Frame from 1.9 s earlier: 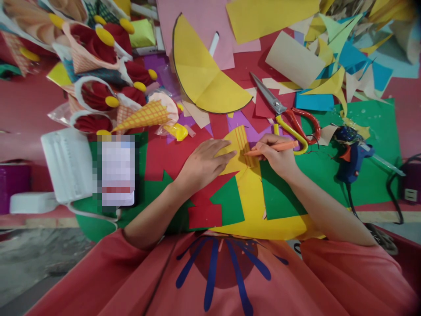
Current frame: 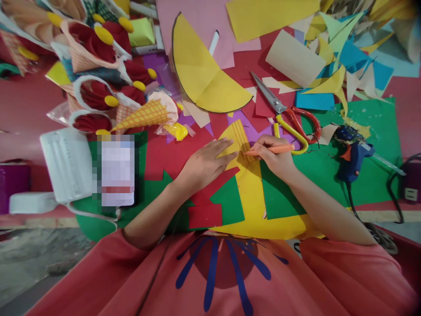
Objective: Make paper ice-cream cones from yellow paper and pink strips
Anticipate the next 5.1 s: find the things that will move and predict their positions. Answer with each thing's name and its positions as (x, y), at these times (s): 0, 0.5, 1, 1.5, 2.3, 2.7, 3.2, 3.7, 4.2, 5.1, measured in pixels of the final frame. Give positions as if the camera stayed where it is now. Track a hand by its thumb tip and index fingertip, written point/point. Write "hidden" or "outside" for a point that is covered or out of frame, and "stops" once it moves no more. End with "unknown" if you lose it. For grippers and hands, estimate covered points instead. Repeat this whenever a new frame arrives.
orange marker pen: (270, 150) (270, 152) (282, 134) (284, 140) (271, 147) (270, 147) (275, 147) (268, 147) (269, 148) (269, 150)
small yellow paper piece with orange lines: (235, 145) (235, 145) (235, 145) (244, 159) (245, 163) (245, 163) (245, 162) (242, 156) (242, 155) (240, 151)
right hand: (252, 144)/(263, 156) (254, 152)/(261, 161) (286, 116)/(262, 129) (265, 129)/(263, 137) (251, 141)/(253, 149) (251, 140)/(254, 149) (251, 142)/(257, 152) (247, 142)/(248, 147) (246, 144)/(251, 153) (247, 146)/(251, 155)

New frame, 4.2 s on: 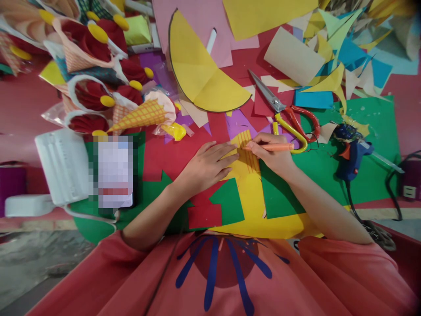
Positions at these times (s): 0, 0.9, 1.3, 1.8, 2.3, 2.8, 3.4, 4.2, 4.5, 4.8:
orange marker pen: (268, 147) (268, 149) (274, 146) (266, 158) (274, 148) (278, 148) (269, 151) (266, 153) stops
small yellow paper piece with orange lines: (241, 154) (239, 150) (239, 150) (238, 148) stops
left hand: (230, 166)/(238, 157) (223, 160)/(237, 151) (224, 160)/(238, 154) (234, 170)/(250, 157) (229, 163)/(234, 163) (232, 167)/(236, 160) (229, 163)/(235, 156) stops
right hand: (245, 144)/(250, 152) (246, 145)/(250, 154) (255, 137)/(247, 134) (246, 151)/(239, 151) (253, 142)/(248, 137) (267, 136)/(253, 139) (246, 146)/(256, 154) (246, 150)/(262, 159) (245, 153)/(259, 160) (245, 156)/(259, 162)

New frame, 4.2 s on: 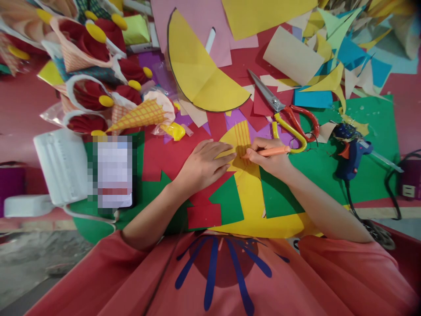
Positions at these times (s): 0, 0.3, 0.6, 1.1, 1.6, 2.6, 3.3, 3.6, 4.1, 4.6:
orange marker pen: (266, 153) (266, 154) (266, 156) (278, 144) (274, 146) (266, 146) (275, 144) (264, 143) (263, 143) (265, 146)
small yellow paper piece with orange lines: (237, 147) (237, 147) (237, 147) (237, 147) (242, 161) (243, 163) (242, 153) (240, 150) stops
left hand: (228, 162)/(235, 157) (228, 163)/(235, 157) (228, 163)/(235, 157) (228, 162)/(234, 156) (233, 177)/(241, 167) (236, 179)/(241, 168) (228, 165)/(237, 157) (220, 159)/(235, 153) stops
right hand: (246, 150)/(261, 159) (245, 152)/(259, 160) (245, 155)/(258, 162) (256, 141)/(259, 149) (250, 138)/(256, 145) (244, 141)/(257, 151) (252, 135)/(252, 141) (249, 134)/(245, 140) (246, 137)/(242, 143) (247, 140)/(243, 149)

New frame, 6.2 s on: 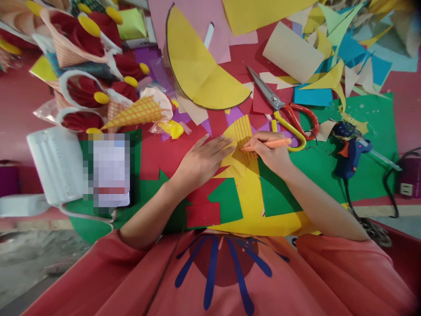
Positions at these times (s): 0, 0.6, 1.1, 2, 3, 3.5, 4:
orange marker pen: (266, 146) (266, 148) (265, 150) (258, 115) (253, 114) (253, 118) (254, 122)
right hand: (250, 140)/(248, 152) (249, 147)/(251, 158) (248, 150)/(251, 162) (233, 112)/(239, 120) (227, 112)/(242, 122) (231, 119)/(243, 126) (234, 127)/(244, 133)

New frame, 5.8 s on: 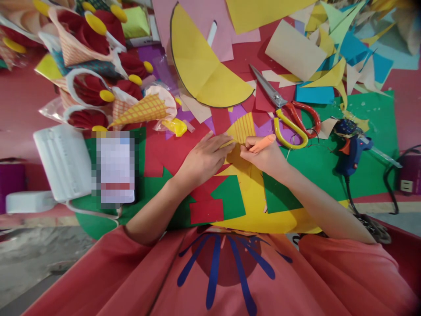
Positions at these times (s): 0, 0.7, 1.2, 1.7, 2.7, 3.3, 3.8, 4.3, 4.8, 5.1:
orange marker pen: (260, 145) (282, 131) (266, 133) (264, 131) (262, 131) (269, 133) (262, 135) (264, 138) stops
right hand: (242, 148)/(256, 154) (254, 123)/(254, 131) (248, 129)/(252, 131) (246, 128)/(250, 131) (244, 128)/(251, 131) (251, 127)/(252, 131) (245, 131)/(250, 137) (244, 137)/(252, 144) stops

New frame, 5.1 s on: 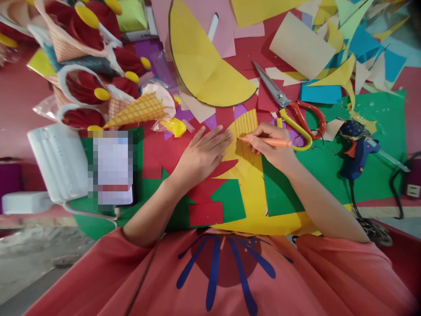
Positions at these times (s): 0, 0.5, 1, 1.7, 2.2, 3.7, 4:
orange marker pen: (265, 141) (266, 144) (267, 148) (268, 132) (262, 130) (260, 133) (261, 135)
right hand: (246, 138)/(251, 144) (247, 141)/(255, 150) (248, 147)/(259, 154) (250, 132)/(248, 128) (245, 131)/(246, 126) (245, 133)/(244, 133) (245, 133)/(245, 136)

